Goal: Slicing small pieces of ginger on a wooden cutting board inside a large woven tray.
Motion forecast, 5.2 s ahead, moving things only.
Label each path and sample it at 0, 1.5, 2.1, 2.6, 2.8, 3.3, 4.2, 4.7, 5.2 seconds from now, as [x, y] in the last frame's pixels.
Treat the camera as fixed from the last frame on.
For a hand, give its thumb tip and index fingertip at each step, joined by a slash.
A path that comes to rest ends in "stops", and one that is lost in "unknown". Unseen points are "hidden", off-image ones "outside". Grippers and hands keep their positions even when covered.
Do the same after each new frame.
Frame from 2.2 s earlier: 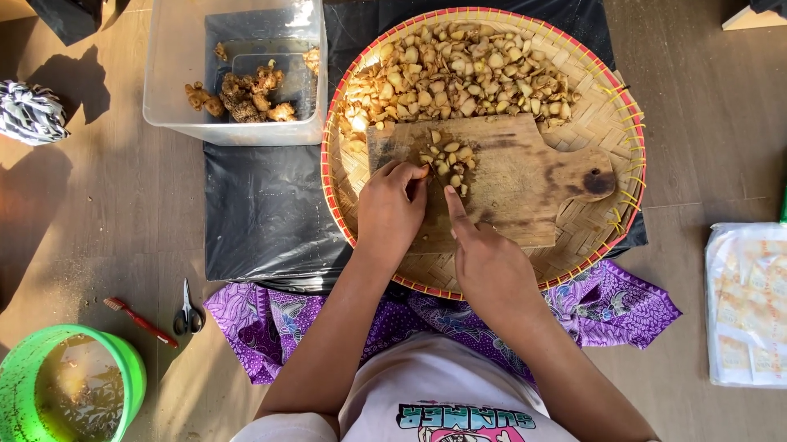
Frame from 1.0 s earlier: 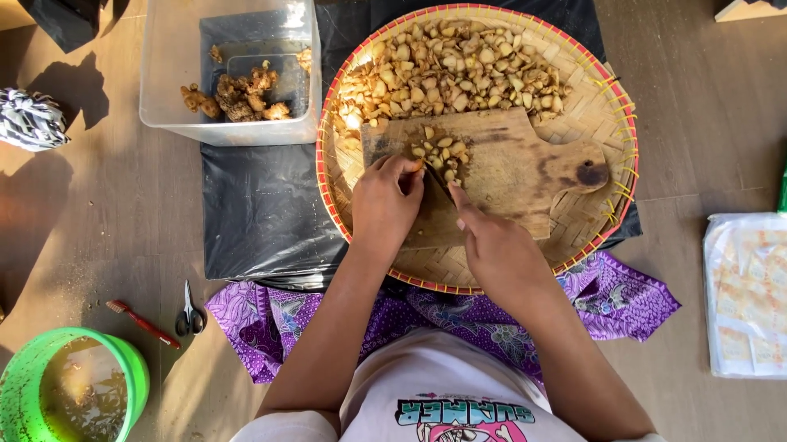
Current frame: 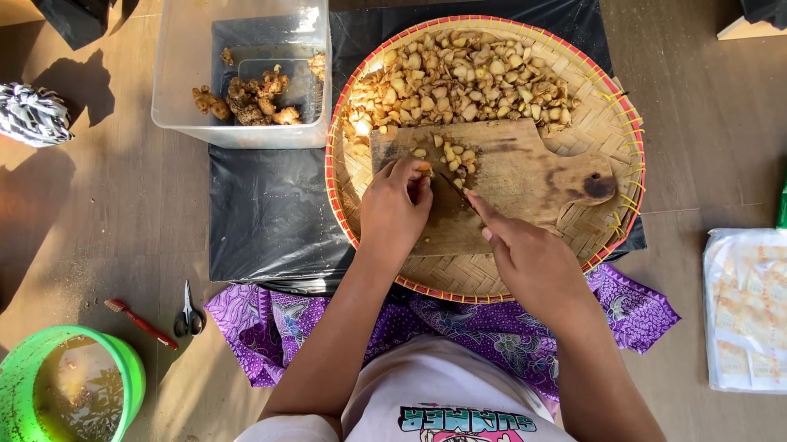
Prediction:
small dark-handled knife: [465, 193] [449, 195] [453, 203] [454, 198] [451, 189] [451, 193] [455, 204] [453, 198] [442, 182]
left hand: [424, 182]/[424, 168] [426, 186]/[426, 187] stops
right hand: [492, 230]/[471, 201] [463, 241]/[453, 197] [469, 244]/[458, 206] [468, 243]/[455, 196] [465, 236]/[451, 189] [467, 239]/[454, 199] [472, 246]/[457, 207] [472, 243]/[458, 198] [456, 222]/[444, 181]

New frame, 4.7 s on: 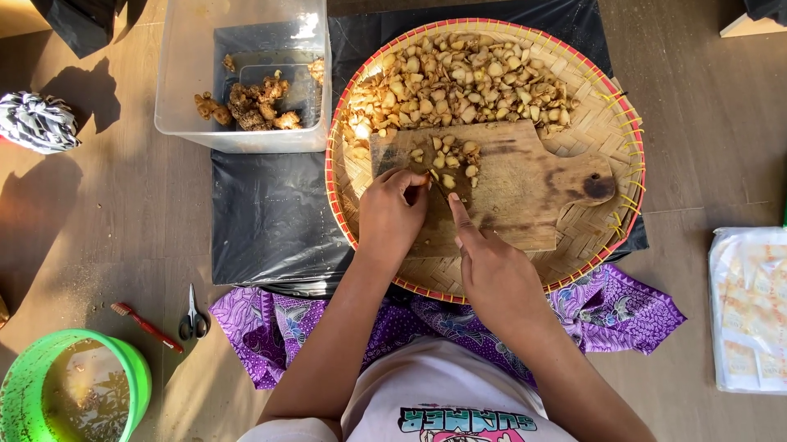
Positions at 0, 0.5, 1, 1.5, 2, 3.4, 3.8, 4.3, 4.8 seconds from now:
small dark-handled knife: [450, 199] [439, 183] [439, 185] [452, 202] [446, 196] [454, 201] [448, 201] [443, 196] [461, 199]
right hand: [469, 243]/[454, 199] [454, 223]/[441, 182] [454, 226]/[442, 190] [467, 241]/[453, 202] [463, 237]/[449, 196] [471, 234]/[458, 198] [464, 243]/[448, 200] [459, 238]/[445, 202] [479, 234]/[461, 202]

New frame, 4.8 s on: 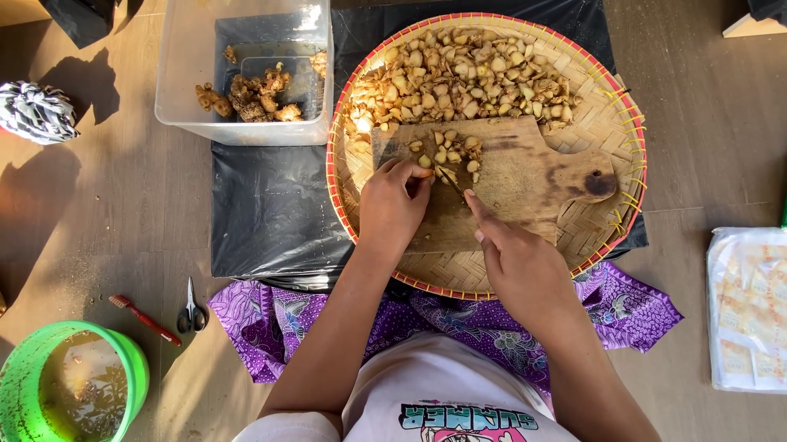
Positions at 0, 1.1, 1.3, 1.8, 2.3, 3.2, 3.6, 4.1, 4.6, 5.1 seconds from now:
small dark-handled knife: [465, 195] [453, 197] [467, 208] [471, 199] [490, 210] [469, 110] [492, 152] [485, 192] [488, 191] [495, 192]
small heap of ginger slices: [450, 153] [450, 153] [450, 153] [450, 153] [450, 153] [449, 113] [436, 107] hidden hidden hidden
left hand: [426, 181]/[425, 178] [427, 183]/[423, 180] [425, 176]/[427, 173] [422, 196]/[445, 174] [410, 193]/[420, 158] [430, 201]/[436, 188] [419, 138]/[421, 109] [455, 94]/[467, 77] [398, 110]/[412, 94] [466, 98]/[480, 89]
right hand: [484, 230]/[465, 198] [475, 233]/[454, 204] [493, 240]/[472, 215] [498, 233]/[476, 209] [516, 224]/[496, 201] [484, 112]/[469, 97] [514, 164]/[502, 146] [507, 208]/[490, 191] [508, 209]/[493, 186] [514, 208]/[497, 184]

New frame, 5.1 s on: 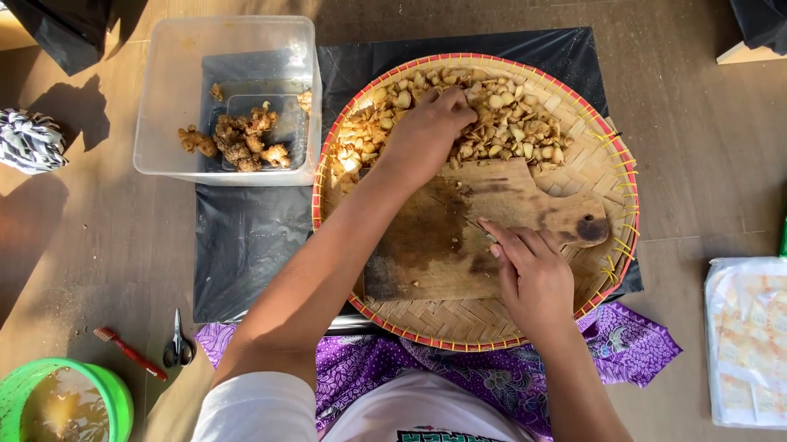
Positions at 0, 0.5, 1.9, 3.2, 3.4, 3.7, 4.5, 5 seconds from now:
small dark-handled knife: [480, 227] [479, 223] [471, 219] [474, 251] [472, 252] [466, 251] [466, 262] [478, 255]
dark knobbly ginger root: [232, 144] [232, 144] [220, 86] [420, 241] [428, 234] [429, 228] [426, 232] [421, 250]
left hand: [454, 129]/[467, 121] [412, 137]/[428, 132] [248, 83]/[245, 70] [427, 255]/[430, 222] [427, 248]/[438, 221] [425, 243]/[438, 221] [428, 243]/[433, 215] [437, 257]/[434, 223]
right hand: [498, 244]/[481, 219] [495, 241]/[480, 215] [489, 241]/[477, 215] [486, 278]/[474, 241] [481, 282]/[472, 243] [478, 283]/[465, 243] [485, 302]/[466, 258] [495, 293]/[479, 245]

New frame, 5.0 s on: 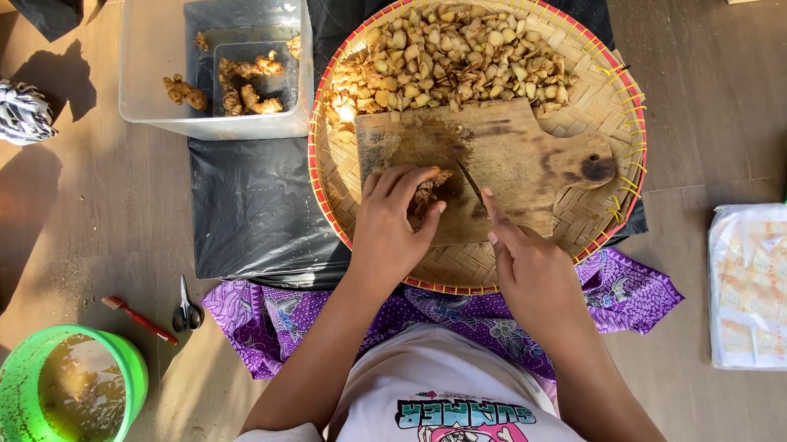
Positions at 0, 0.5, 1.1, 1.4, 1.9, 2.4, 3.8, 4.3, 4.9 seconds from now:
small dark-handled knife: [482, 200] [457, 184] [469, 197] [453, 180] [465, 200] [467, 183] [445, 150] [467, 186] [456, 172]
dark knobbly ginger root: [425, 193] [430, 185] [432, 177] [427, 175] [431, 176] [434, 166] [428, 158] stops
left hand: [440, 205]/[437, 170] [438, 208]/[442, 176] [432, 190]/[435, 163] [428, 192]/[437, 165] [425, 189]/[436, 165] [420, 177]/[435, 154] [418, 171]/[433, 147] [415, 167]/[434, 144] [414, 173]/[433, 155]
right hand: [500, 236]/[483, 190] [470, 225]/[456, 183] [485, 235]/[468, 182] [467, 222]/[452, 180] [482, 238]/[468, 199] [483, 222]/[466, 176] [461, 188]/[446, 149] [484, 219]/[468, 178] [475, 212]/[456, 169]

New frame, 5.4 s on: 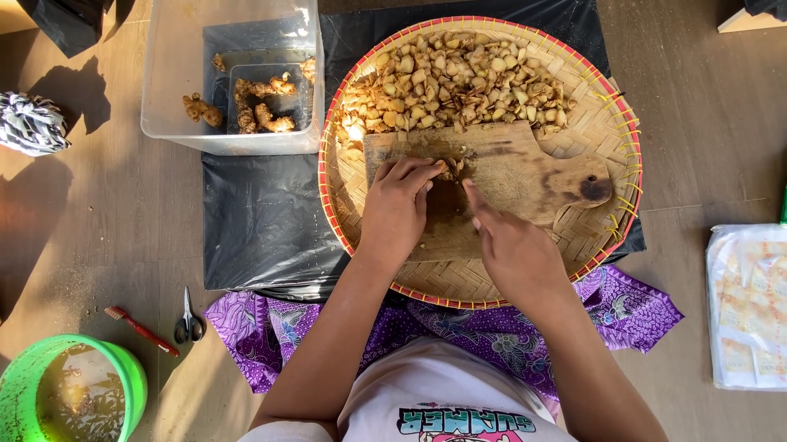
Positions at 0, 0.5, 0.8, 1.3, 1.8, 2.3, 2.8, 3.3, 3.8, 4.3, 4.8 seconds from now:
small dark-handled knife: [465, 185] [475, 196] [460, 183] [473, 200] [470, 192] [454, 169] [456, 176] [473, 198] [449, 170] [461, 191] [459, 185]
right hand: [485, 223]/[468, 189] [493, 230]/[475, 188] [474, 217]/[461, 181] [489, 238]/[475, 200] [484, 229]/[470, 190] [469, 209]/[454, 174] [473, 216]/[458, 186] [489, 229]/[474, 194] [464, 209]/[453, 173] [476, 231]/[465, 192] [472, 223]/[460, 191]

